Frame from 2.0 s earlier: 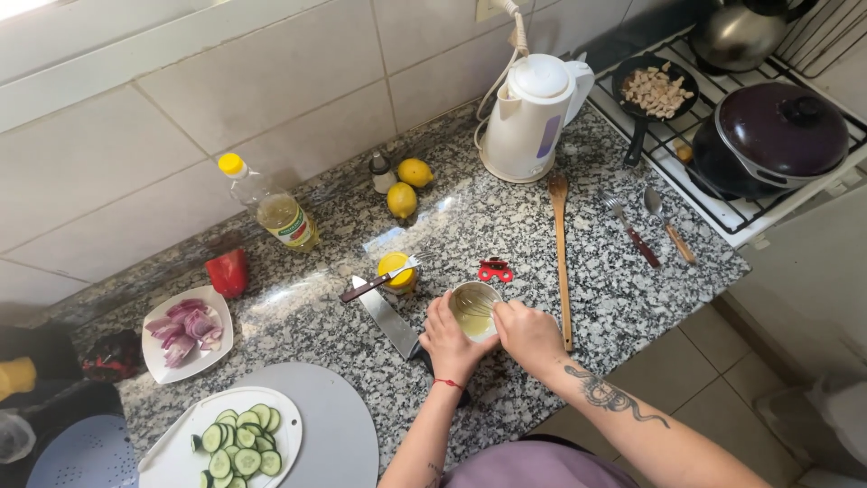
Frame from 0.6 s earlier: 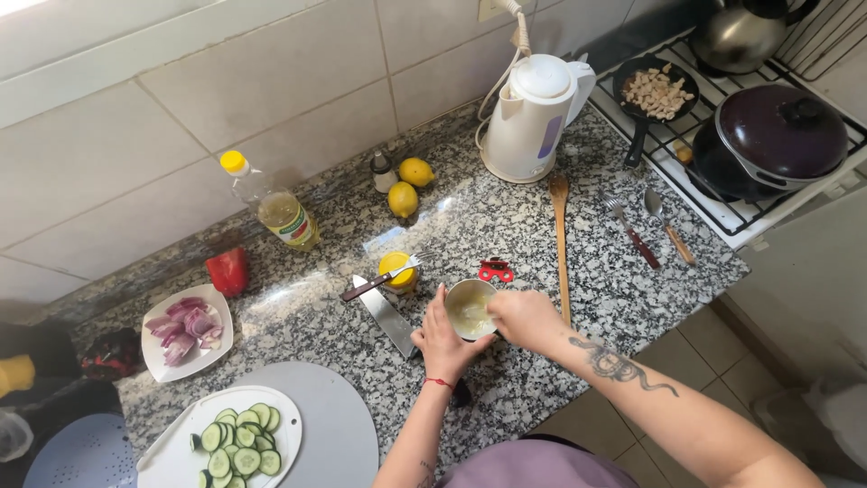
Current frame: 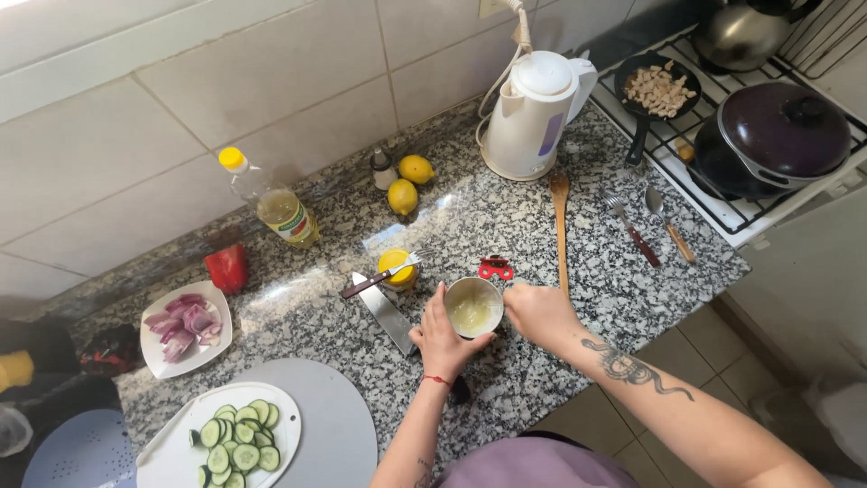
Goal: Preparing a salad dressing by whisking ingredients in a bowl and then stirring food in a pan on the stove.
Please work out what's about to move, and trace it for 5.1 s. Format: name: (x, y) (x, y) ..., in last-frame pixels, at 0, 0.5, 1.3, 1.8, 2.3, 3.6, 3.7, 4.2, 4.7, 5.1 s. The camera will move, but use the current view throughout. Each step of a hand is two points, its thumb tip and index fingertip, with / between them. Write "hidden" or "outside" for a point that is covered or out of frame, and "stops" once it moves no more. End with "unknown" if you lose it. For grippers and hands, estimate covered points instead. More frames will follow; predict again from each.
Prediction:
right hand: (511, 309)/(506, 307) (507, 317)/(508, 320) (507, 316)/(506, 317) (506, 302)/(502, 304) (511, 297)/(512, 306) (492, 313)/(494, 315) (507, 313)/(510, 318) (491, 313)/(492, 314) (512, 294)/(515, 297) (490, 308)/(496, 313)

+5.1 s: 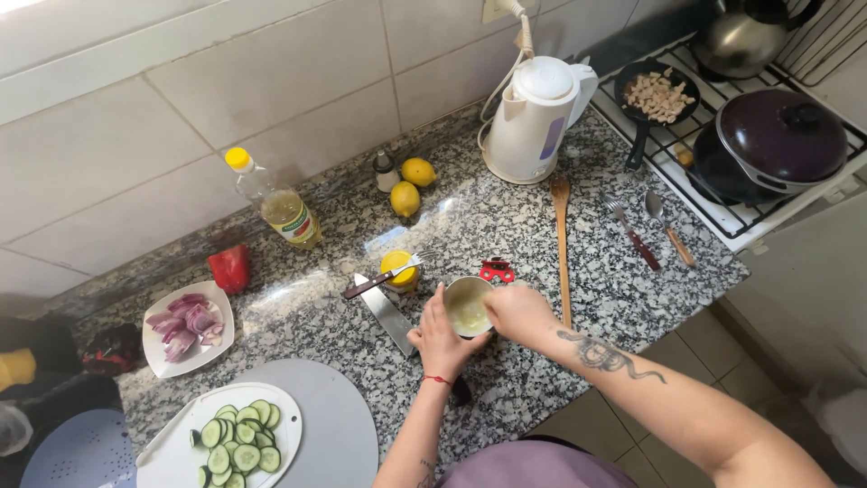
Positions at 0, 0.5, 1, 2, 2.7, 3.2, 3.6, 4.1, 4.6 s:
small wire whisk: (478, 308) (486, 295) (483, 307) (504, 300) (515, 308) (510, 329) (513, 292) (471, 257) (477, 255)
clear plastic oil bottle: (282, 209) (282, 209) (282, 209) (282, 209) (282, 209) (282, 209) (282, 209) (282, 209) (377, 183)
yellow bottle cap: (237, 159) (237, 159) (237, 159) (237, 159) (237, 159) (237, 159) (237, 159) (237, 159) (332, 155)
left hand: (487, 338)/(440, 284) (489, 340)/(443, 283) (482, 338)/(437, 283) (484, 336)/(433, 283) (486, 344)/(425, 287) (472, 375)/(477, 381) (435, 385)/(440, 382) (259, 158)/(206, 139) (378, 171)/(361, 165)
right hand: (490, 310)/(496, 315) (506, 295)/(505, 298) (504, 317)/(505, 313) (530, 305)/(534, 307) (546, 323)/(537, 313) (520, 340)/(514, 320) (530, 295)/(524, 283) (497, 246)/(489, 239) (419, 276)/(433, 181)

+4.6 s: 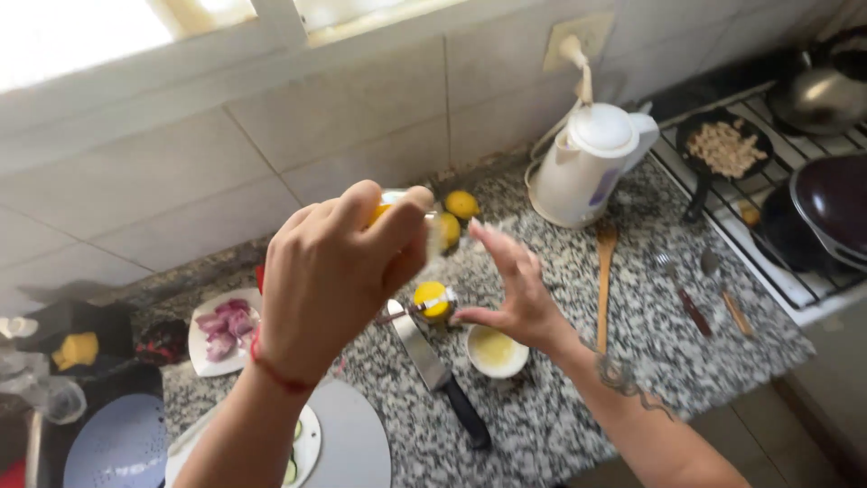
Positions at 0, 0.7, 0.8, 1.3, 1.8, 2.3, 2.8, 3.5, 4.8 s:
clear plastic oil bottle: (420, 233) (565, 380) (574, 378) (574, 373) (588, 374) (582, 378) (547, 396) (455, 260) (331, 233)
yellow bottle cap: (381, 213) (458, 341) (451, 355) (419, 391) (423, 389) (441, 361) (484, 358) (404, 220) (300, 189)
left hand: (423, 230)/(407, 222) (457, 341)/(459, 359) (443, 354)/(446, 376) (409, 388)/(419, 408) (416, 386)/(423, 401) (440, 368)/(443, 358) (484, 363)/(484, 355) (435, 244)/(408, 171) (440, 199)/(429, 187)
right hand: (451, 321)/(475, 228) (588, 437)/(586, 358) (599, 436)/(600, 359) (601, 424)/(595, 350) (618, 429)/(615, 353) (577, 432)/(591, 352) (555, 450)/(564, 372) (483, 322)/(498, 209) (580, 312)/(579, 298)

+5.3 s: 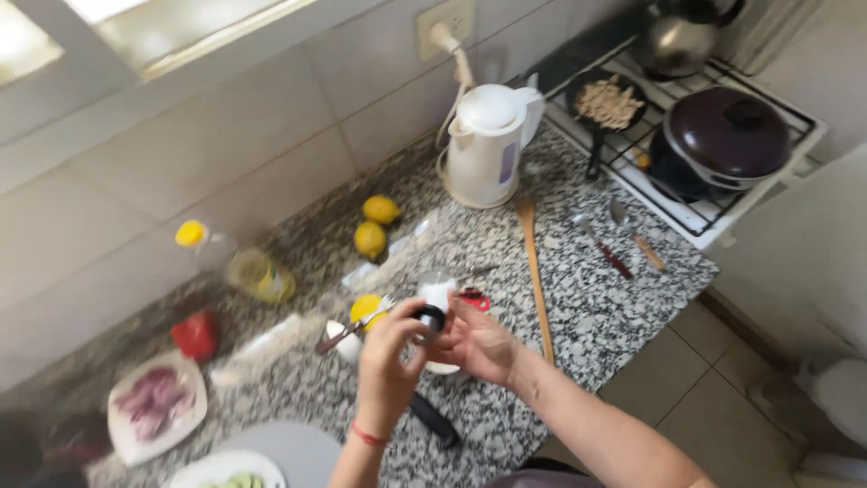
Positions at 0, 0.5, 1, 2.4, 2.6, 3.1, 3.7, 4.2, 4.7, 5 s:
small white bowl: (442, 361) (442, 361) (442, 361) (442, 361) (442, 361) (442, 361) (442, 361) (439, 338) stops
small wire whisk: (460, 274) (460, 274) (460, 274) (460, 274) (460, 274) (428, 278) (461, 273) (459, 336) (463, 330) (455, 340)
salt shaker with dark top: (432, 310) (451, 315) (454, 316) (480, 297) (474, 329) (322, 262) stops
left hand: (426, 340)/(428, 334) (401, 422)/(379, 391) (403, 429)/(384, 399) (429, 422)/(414, 391) (451, 393)/(408, 347) (337, 266)/(279, 237) (324, 277)/(291, 246) (455, 367)/(403, 307) stops
right hand: (453, 295)/(428, 310) (441, 336)/(447, 295) (440, 340)/(448, 302) (468, 313)/(488, 270) (476, 313)/(463, 319) (432, 280)/(431, 265) (476, 266)/(467, 261) (466, 347)/(474, 346) (470, 334)/(475, 334) (461, 349)/(464, 344)

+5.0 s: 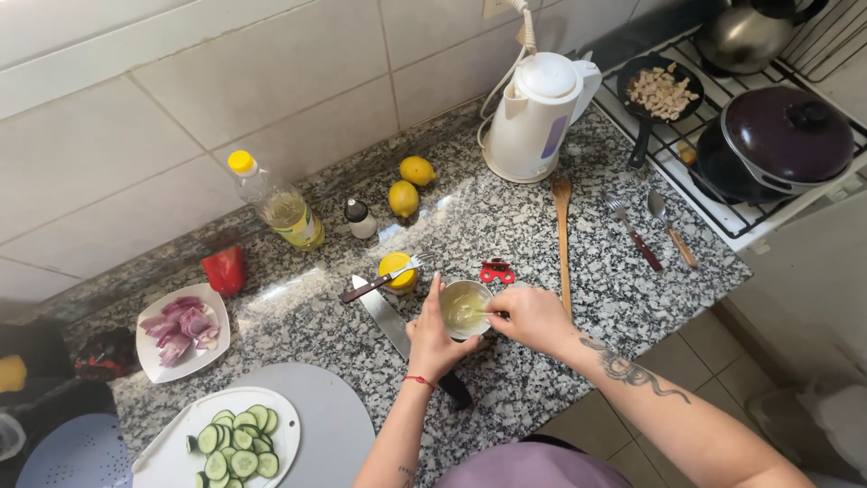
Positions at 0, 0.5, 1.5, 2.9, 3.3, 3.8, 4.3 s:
small wire whisk: (478, 310) (476, 312) (476, 310) (474, 309) (484, 293) (496, 299) (503, 303)
right hand: (488, 317)/(491, 314) (486, 314)/(492, 313) (488, 311)/(496, 312) (486, 310)/(496, 310) (496, 296)/(507, 301) (516, 305)/(525, 308) (539, 309)/(534, 311)

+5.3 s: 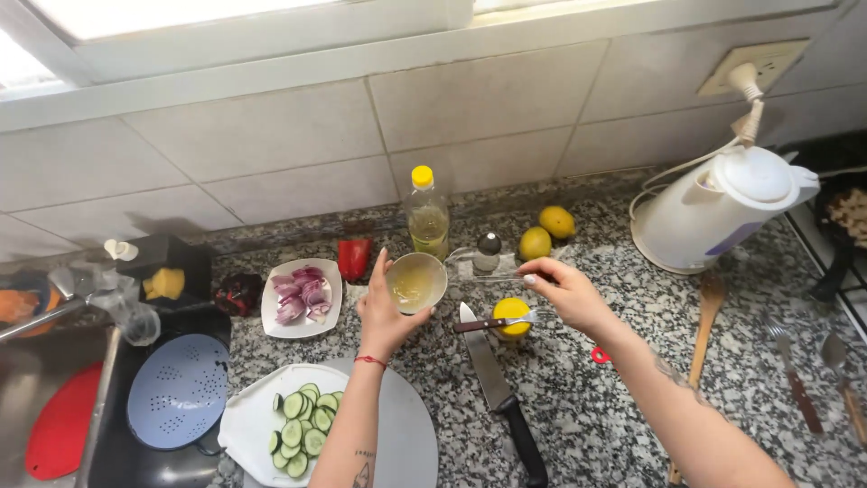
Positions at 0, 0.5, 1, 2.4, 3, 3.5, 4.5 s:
small wire whisk: (488, 274) (443, 278) (427, 281) hidden hidden hidden hidden
long wooden spoon: (696, 370) (696, 370) (696, 370) (802, 388) outside outside outside
left hand: (430, 311)/(382, 249) (441, 310)/(375, 263) (425, 312)/(383, 292) (781, 446)/(781, 430) outside (841, 278)/(838, 258) (865, 279)/(858, 258)
right hand: (524, 276)/(517, 267) (474, 278)/(472, 273) (445, 284)/(444, 277) (802, 401)/(800, 373) outside outside outside

